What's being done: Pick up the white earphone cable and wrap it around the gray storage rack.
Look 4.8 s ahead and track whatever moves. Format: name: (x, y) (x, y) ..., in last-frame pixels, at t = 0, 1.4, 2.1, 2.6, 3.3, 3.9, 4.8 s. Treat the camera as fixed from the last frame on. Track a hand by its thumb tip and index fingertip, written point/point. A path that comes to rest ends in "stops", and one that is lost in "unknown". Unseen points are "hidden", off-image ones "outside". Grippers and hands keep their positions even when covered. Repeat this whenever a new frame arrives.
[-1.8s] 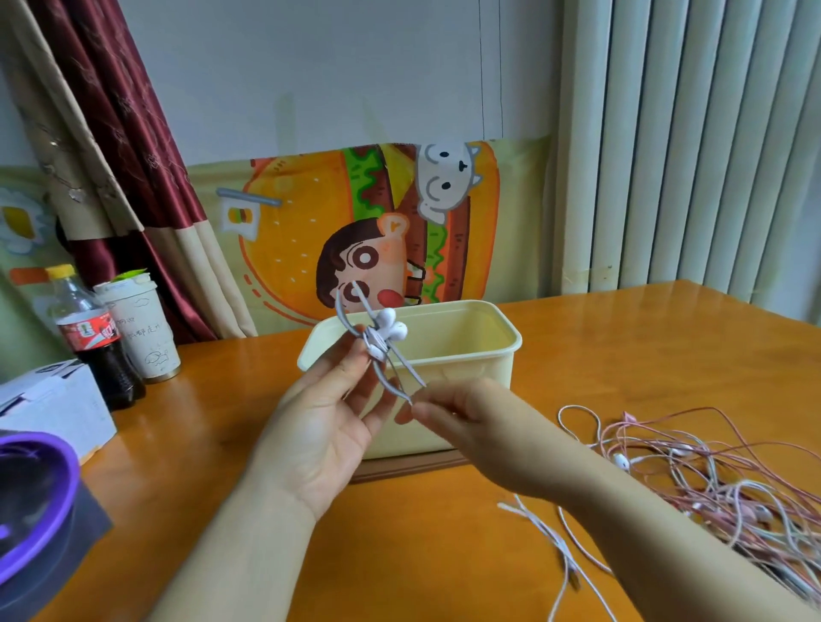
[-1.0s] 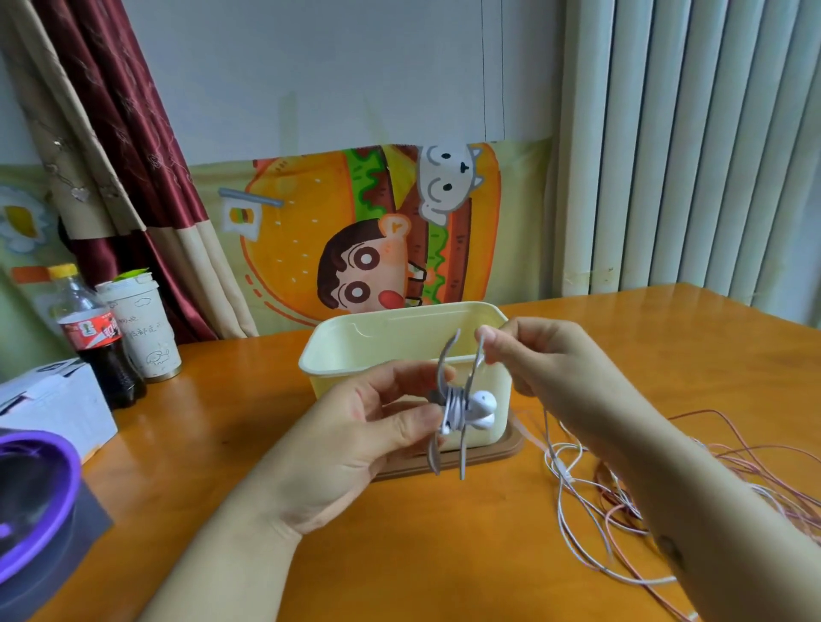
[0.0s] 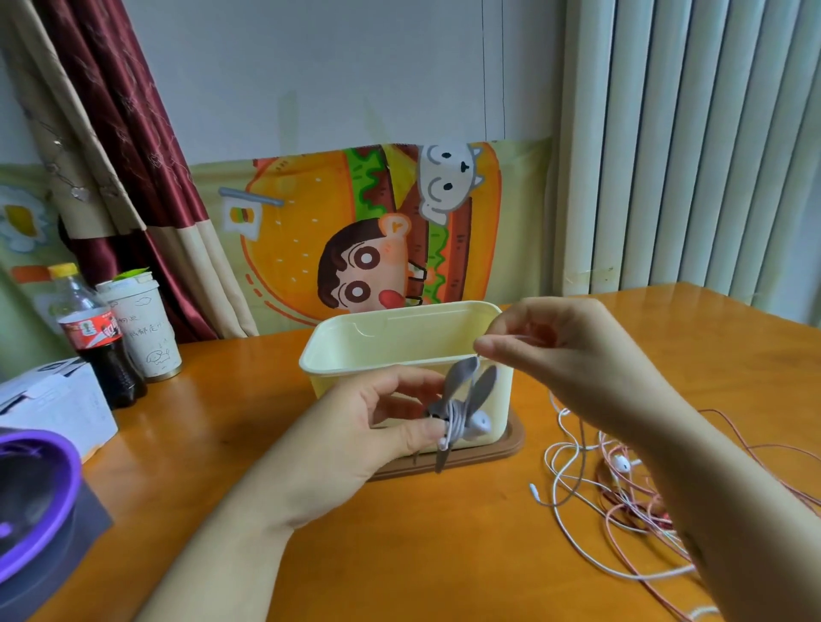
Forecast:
white earphones: (462, 421) (278, 311) (395, 348) (473, 423) (393, 355) (483, 407) (448, 403)
gray cable storage rack: (457, 410) (274, 320) (388, 349) (468, 414) (387, 358) (474, 408) (439, 402)
left hand: (452, 425)/(465, 382) (268, 320)/(274, 290) (401, 353)/(398, 325) (463, 428)/(475, 393) (388, 360)/(399, 336) (472, 412)/(481, 382) (444, 405)/(446, 378)
right hand: (476, 344)/(480, 355) (542, 371)/(530, 361) (413, 364)/(409, 400) (486, 303)/(482, 344) (416, 381)/(411, 405) (450, 330)/(463, 373) (462, 331)/(472, 360)

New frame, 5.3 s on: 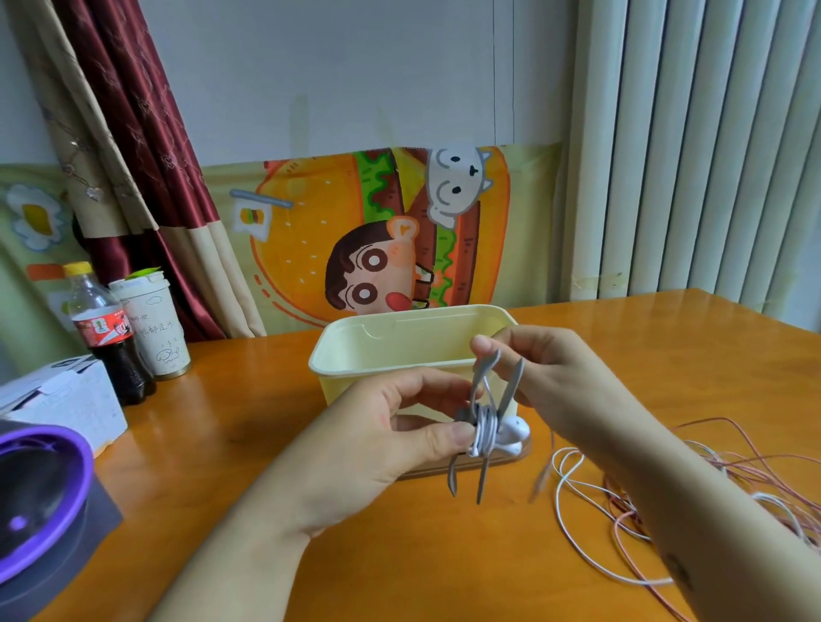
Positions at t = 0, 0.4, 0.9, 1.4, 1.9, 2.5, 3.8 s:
white earphones: (491, 430) (466, 417) (483, 432) (479, 389) (383, 350) (469, 431) (387, 350)
gray cable storage rack: (482, 425) (455, 417) (471, 432) (471, 390) (377, 354) (462, 427) (383, 352)
left hand: (468, 438)/(484, 399) (467, 418)/(465, 393) (474, 438)/(475, 411) (472, 391)/(470, 361) (379, 354)/(393, 332) (458, 434)/(464, 397) (418, 338)/(406, 326)
right hand: (469, 336)/(477, 382) (496, 305)/(486, 346) (497, 307)/(490, 345) (451, 361)/(458, 402) (421, 397)/(418, 414) (484, 341)/(483, 361) (450, 343)/(440, 366)

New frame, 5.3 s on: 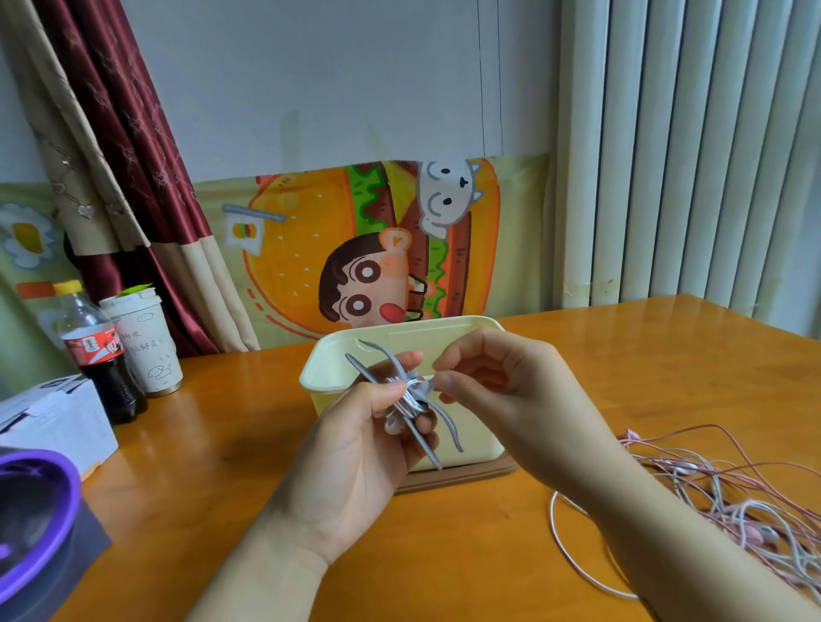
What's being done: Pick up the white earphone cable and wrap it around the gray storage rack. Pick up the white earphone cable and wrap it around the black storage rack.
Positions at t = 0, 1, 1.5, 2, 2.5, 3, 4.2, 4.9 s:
white earphones: (409, 399) (395, 386) (397, 379) (392, 374) (378, 376) (417, 392) (398, 387) (403, 341)
gray cable storage rack: (408, 401) (392, 387) (398, 391) (387, 379) (372, 375) (415, 396) (399, 394) (402, 341)
left hand: (416, 399)/(437, 356) (388, 366)/(408, 343) (416, 390)/(422, 356) (392, 373)/(400, 345) (372, 356)/(387, 341) (410, 383)/(431, 374) (405, 385)/(416, 356) (374, 360)/(388, 343)
right hand: (432, 380)/(434, 379) (441, 412)/(441, 406) (471, 351)/(464, 339) (471, 360)/(459, 350) (422, 411)/(432, 406) (446, 384)/(462, 375) (431, 394)/(400, 368) (450, 347)/(446, 347)

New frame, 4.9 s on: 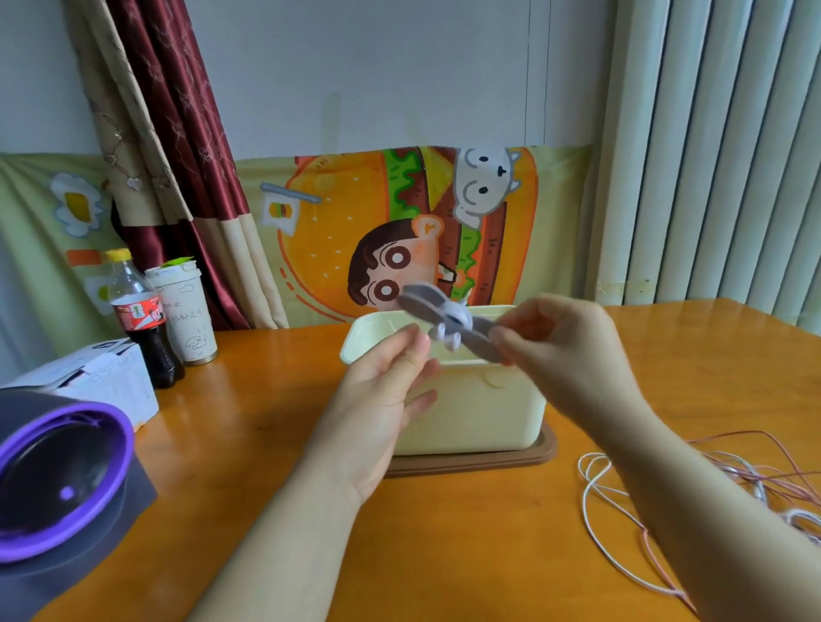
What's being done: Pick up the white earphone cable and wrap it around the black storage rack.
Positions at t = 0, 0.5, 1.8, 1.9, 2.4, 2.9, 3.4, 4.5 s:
white earphones with inline remote: hidden (604, 531) (554, 326) (530, 329) (410, 434) (527, 381) (585, 422) (625, 460)
left hand: (425, 339)/(435, 324) (440, 373)/(437, 344) (369, 314)/(382, 309) (328, 321)/(339, 315) (261, 321)/(276, 339) (322, 344)/(339, 315) (586, 353)/(614, 379) (587, 403)/(624, 421)
right hand: (497, 332)/(494, 332) (546, 342)/(530, 339) (753, 332)/(723, 358) (731, 327)/(702, 360) (569, 576)/(572, 543) (520, 279)/(530, 301) (566, 256)/(550, 281) (696, 487)/(705, 513)

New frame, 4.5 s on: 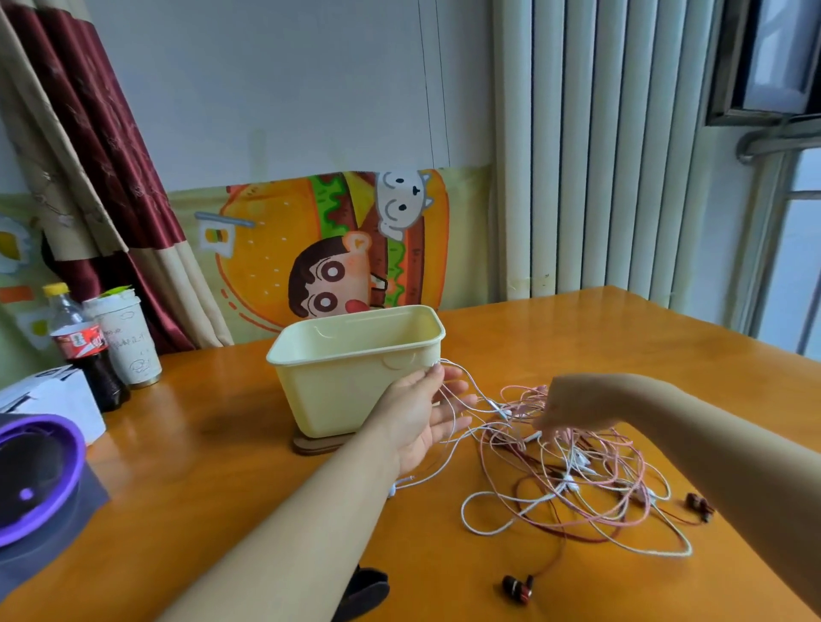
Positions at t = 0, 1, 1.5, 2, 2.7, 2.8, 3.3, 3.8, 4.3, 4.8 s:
white earphones with inline remote: (468, 404) (343, 368) (295, 389) (302, 406) (294, 354) (286, 359) (304, 348) (336, 352) (342, 392) (332, 393)
dark gray cable storage rack: (238, 583) (238, 583) (238, 583) (247, 579) (267, 333) (282, 313) (312, 304) (346, 358) (362, 432) (329, 370)
left hand: (442, 368)/(464, 377) (295, 317)/(320, 341) (277, 415)/(287, 402) (235, 591)/(251, 565) (253, 321)/(267, 312) (269, 305)/(291, 291) (326, 299)/(339, 297) (362, 359)/(369, 334) (372, 432)/(387, 412) (330, 371)/(347, 358)
right hand: (527, 421)/(539, 440) (354, 400)/(364, 337) (355, 344)/(345, 373) (342, 319)/(322, 337) (268, 268)/(279, 277) (276, 268)/(281, 282) (292, 243)/(298, 253) (299, 212)/(310, 228) (309, 207)/(319, 222) (357, 297)/(362, 296)

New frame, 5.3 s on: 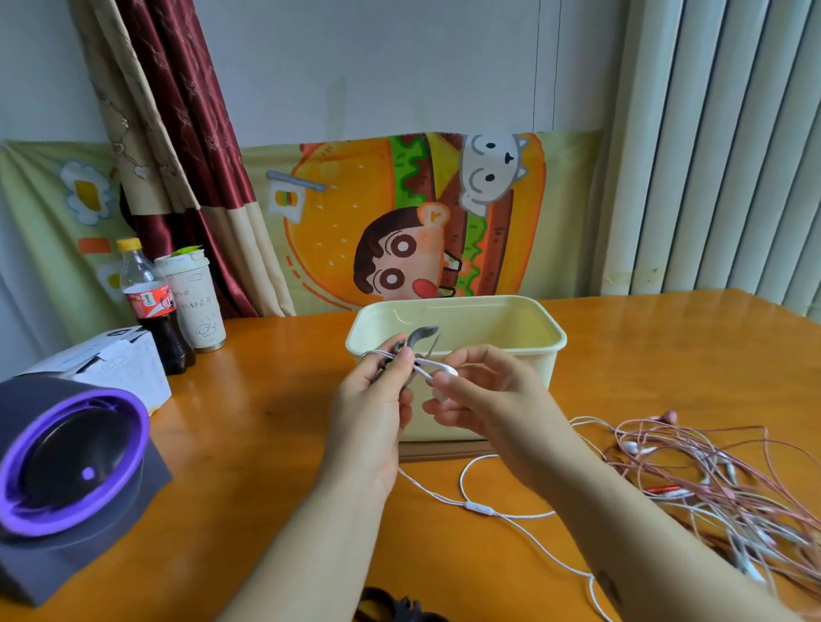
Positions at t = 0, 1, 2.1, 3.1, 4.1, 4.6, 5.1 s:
white earphones with inline remote: (430, 372) (436, 367) (440, 354) (444, 357) (469, 451) (466, 466) (470, 428)
dark gray cable storage rack: (405, 354) (423, 353) (421, 343) (429, 343) (481, 440) (478, 457) (482, 414)
left hand: (405, 345)/(415, 336) (423, 347)/(433, 331) (427, 335)/(432, 326) (442, 341)/(438, 313) (493, 450)/(493, 430) (490, 471)/(513, 447) (499, 440)/(461, 389)
right hand: (432, 376)/(439, 368) (447, 365)/(438, 366) (436, 370)/(445, 345) (446, 361)/(452, 354) (470, 347)/(441, 364) (444, 385)/(484, 434) (463, 372)/(426, 400)

